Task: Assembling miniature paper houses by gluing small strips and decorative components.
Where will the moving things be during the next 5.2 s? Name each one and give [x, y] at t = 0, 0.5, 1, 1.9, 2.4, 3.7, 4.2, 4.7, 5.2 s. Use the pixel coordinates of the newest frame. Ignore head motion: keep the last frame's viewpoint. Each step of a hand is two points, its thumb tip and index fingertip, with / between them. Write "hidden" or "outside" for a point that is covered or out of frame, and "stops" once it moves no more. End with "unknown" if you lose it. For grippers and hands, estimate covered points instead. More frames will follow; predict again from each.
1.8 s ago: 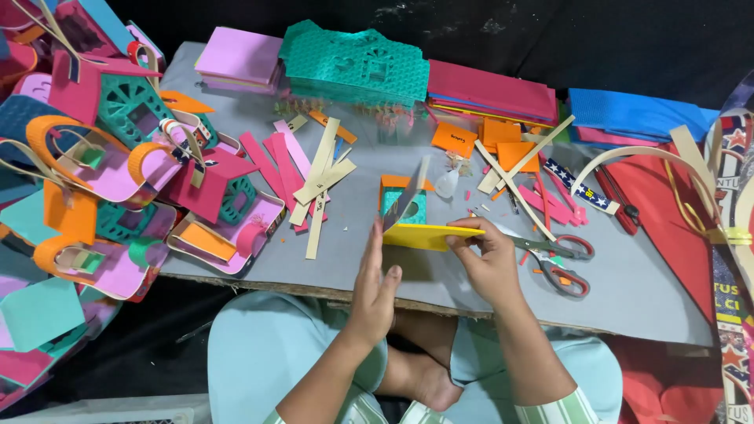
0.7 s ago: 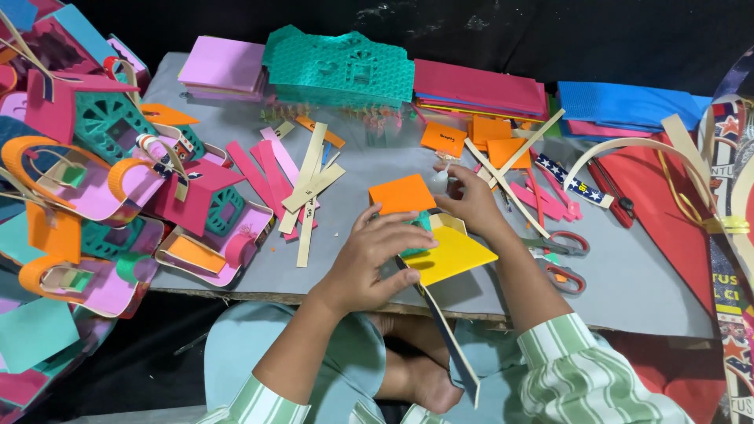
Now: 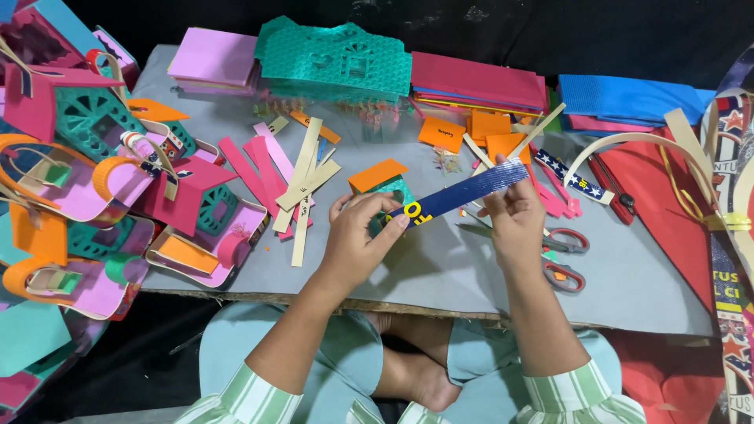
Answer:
miniature teal house with orange roof, yellow base and navy border strip: [398, 198] [392, 198] [394, 198] [392, 203] [396, 253] [389, 214] [391, 214] [391, 211] [393, 208]
small white glue bottle: [507, 188] [526, 182] [489, 181] [504, 181] [452, 183] stops
left hand: [410, 216]/[397, 223] [402, 222]/[391, 221] [397, 218]/[388, 219] [391, 225]/[396, 220] [340, 295]/[344, 287] [301, 250]/[336, 243] [352, 267]/[362, 263] [376, 271]/[373, 268] [377, 268]/[371, 263]
right hand: [489, 190]/[499, 160] [519, 182]/[519, 169] [475, 183]/[473, 168] [502, 190]/[503, 171] [454, 197]/[476, 168] [412, 251]/[422, 241] [413, 249]/[422, 241] [415, 247]/[421, 240] [415, 246]/[413, 243]

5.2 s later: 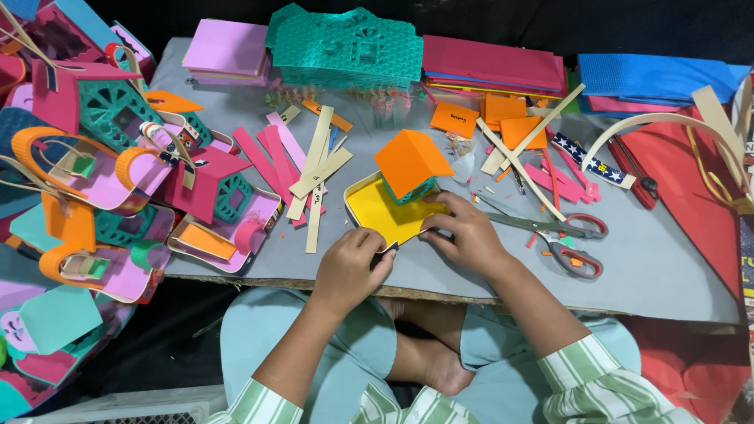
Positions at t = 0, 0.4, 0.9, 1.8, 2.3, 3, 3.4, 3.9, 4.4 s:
miniature teal house with orange roof, yellow base and navy border strip: [403, 193] [400, 194] [401, 193] [406, 188] [403, 209] [397, 194] [397, 177] [394, 183] [392, 185]
small white glue bottle: [463, 166] [463, 166] [463, 166] [463, 166] [463, 166] [463, 170] [515, 170] [534, 169] [516, 185]
left hand: [387, 253]/[381, 247] [388, 252]/[380, 242] [386, 252]/[378, 237] [397, 264]/[378, 231] [419, 331]/[383, 224] [366, 190]/[382, 164] [386, 187]/[392, 186] [393, 192]/[399, 196] [388, 188]/[395, 201]
right hand: [425, 232]/[423, 228] [432, 227]/[427, 213] [427, 233]/[433, 206] [440, 221]/[439, 216] [458, 205]/[451, 205] [453, 189]/[462, 163] [498, 159]/[494, 151] [534, 167]/[539, 155] [517, 182]/[507, 169]

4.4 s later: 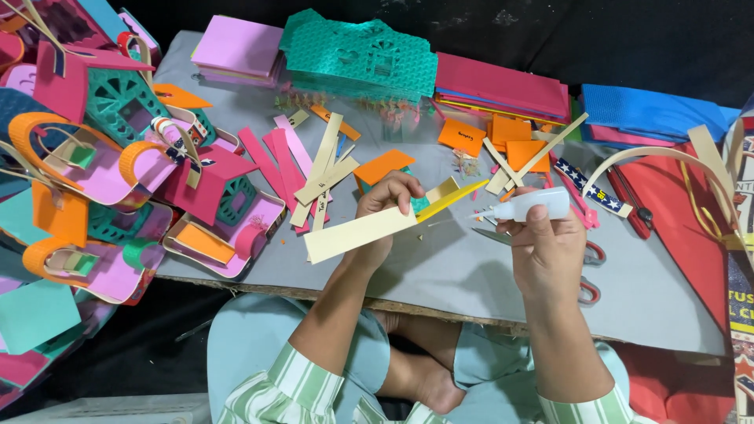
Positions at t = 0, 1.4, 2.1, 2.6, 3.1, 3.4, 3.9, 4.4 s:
small white glue bottle: [534, 206] [534, 221] [547, 217] [559, 214] [544, 220] [559, 217] [570, 212] [581, 205]
left hand: [404, 201]/[408, 213] [416, 204]/[415, 219] [408, 210]/[416, 220] [404, 211]/[414, 220] [411, 206]/[414, 220] [417, 210]/[408, 221] stops
right hand: [534, 203]/[523, 189] [522, 228]/[527, 208] [537, 223]/[539, 201] [540, 216]/[544, 198] [527, 226]/[534, 204] [541, 217]/[555, 200] [550, 213]/[568, 197] [564, 204]/[580, 191]

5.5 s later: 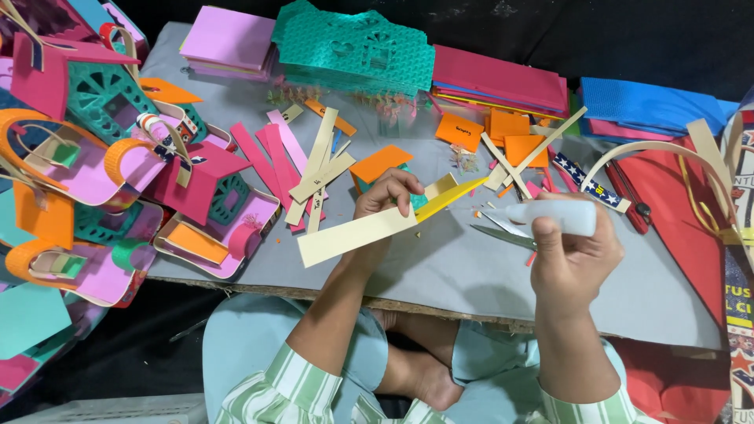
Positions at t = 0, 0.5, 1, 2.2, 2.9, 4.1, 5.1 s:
small white glue bottle: [558, 217] [548, 220] [558, 215] [571, 193] [467, 178] [481, 178] [481, 178]
left hand: [414, 205]/[405, 216] [412, 201]/[411, 216] [409, 200]/[409, 215] [404, 206]/[405, 217] [394, 213]/[394, 204] [401, 204]/[418, 205] [400, 204]/[420, 204]
right hand: [540, 217]/[554, 198] [529, 224]/[538, 203] [542, 220]/[547, 196] [564, 190]/[573, 173] [459, 188]/[479, 155] [480, 209]/[478, 177] [473, 179]/[475, 175]

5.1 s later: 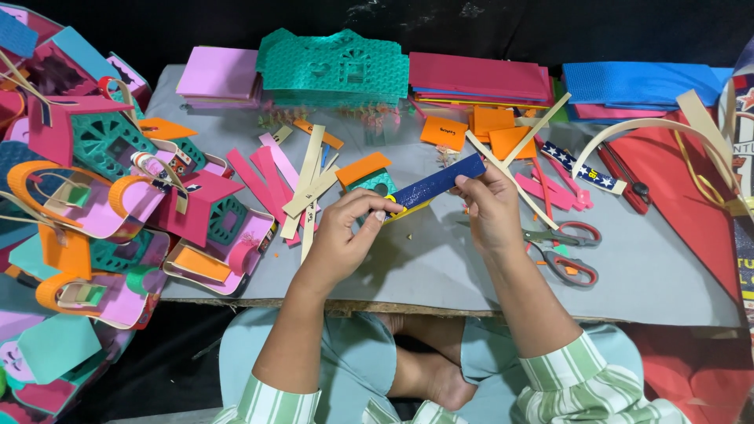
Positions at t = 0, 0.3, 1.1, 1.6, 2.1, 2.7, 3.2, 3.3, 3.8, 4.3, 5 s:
miniature teal house with orange roof, yellow base and navy border strip: [384, 190] [385, 189] [385, 188] [400, 192] [398, 191] [441, 232] [448, 254] [448, 261] [456, 285] [458, 300] [458, 316]
left hand: [379, 211]/[400, 209] [379, 213]/[400, 210] [383, 216]/[407, 211] [389, 217]/[427, 204] [384, 217]/[423, 200] [406, 241]/[423, 227] [418, 265]/[430, 231] [418, 269]/[430, 234] [426, 294]/[433, 246] [421, 298]/[432, 253] [434, 278]/[436, 267]
right hand: [457, 178]/[459, 173] [457, 175]/[460, 172] [456, 179]/[461, 177] [459, 177]/[460, 170] [449, 183]/[438, 179] [456, 199]/[451, 199] [457, 218]/[451, 206] [459, 221]/[452, 210] [458, 246]/[453, 232] [463, 260]/[455, 246] [460, 281]/[455, 264]

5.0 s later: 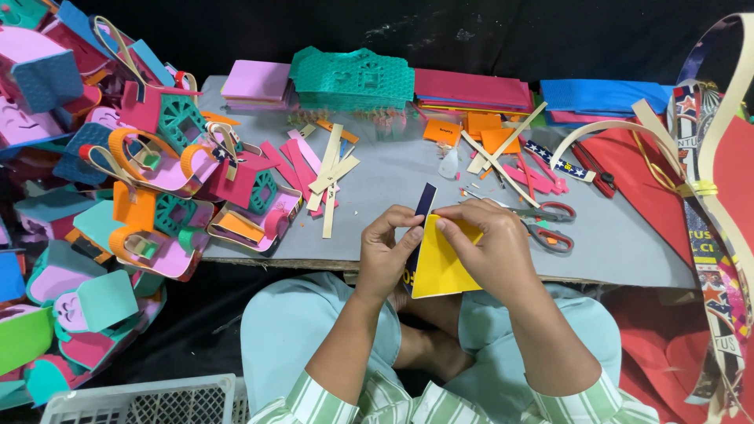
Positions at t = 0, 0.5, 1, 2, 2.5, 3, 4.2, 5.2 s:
miniature teal house with orange roof, yellow base and navy border strip: [441, 254] [441, 241] [437, 235] [422, 199] [426, 203] [426, 203] [417, 196] [421, 197]
small white glue bottle: [449, 165] [449, 165] [449, 165] [449, 165] [449, 165] [449, 165] [488, 169] [486, 197]
left hand: [422, 228]/[424, 220] [428, 212]/[430, 204] [422, 206]/[432, 193] [391, 229]/[396, 214] [411, 228]/[408, 220] [415, 230]/[414, 223] [411, 227]/[418, 217] [402, 222]/[404, 221]
right hand: [442, 223]/[438, 213] [446, 205]/[440, 200] [443, 200]/[438, 196] [412, 223]/[407, 219] [449, 196]/[450, 176] [446, 198]/[446, 177] [480, 172]/[490, 158] [477, 194]/[473, 185]

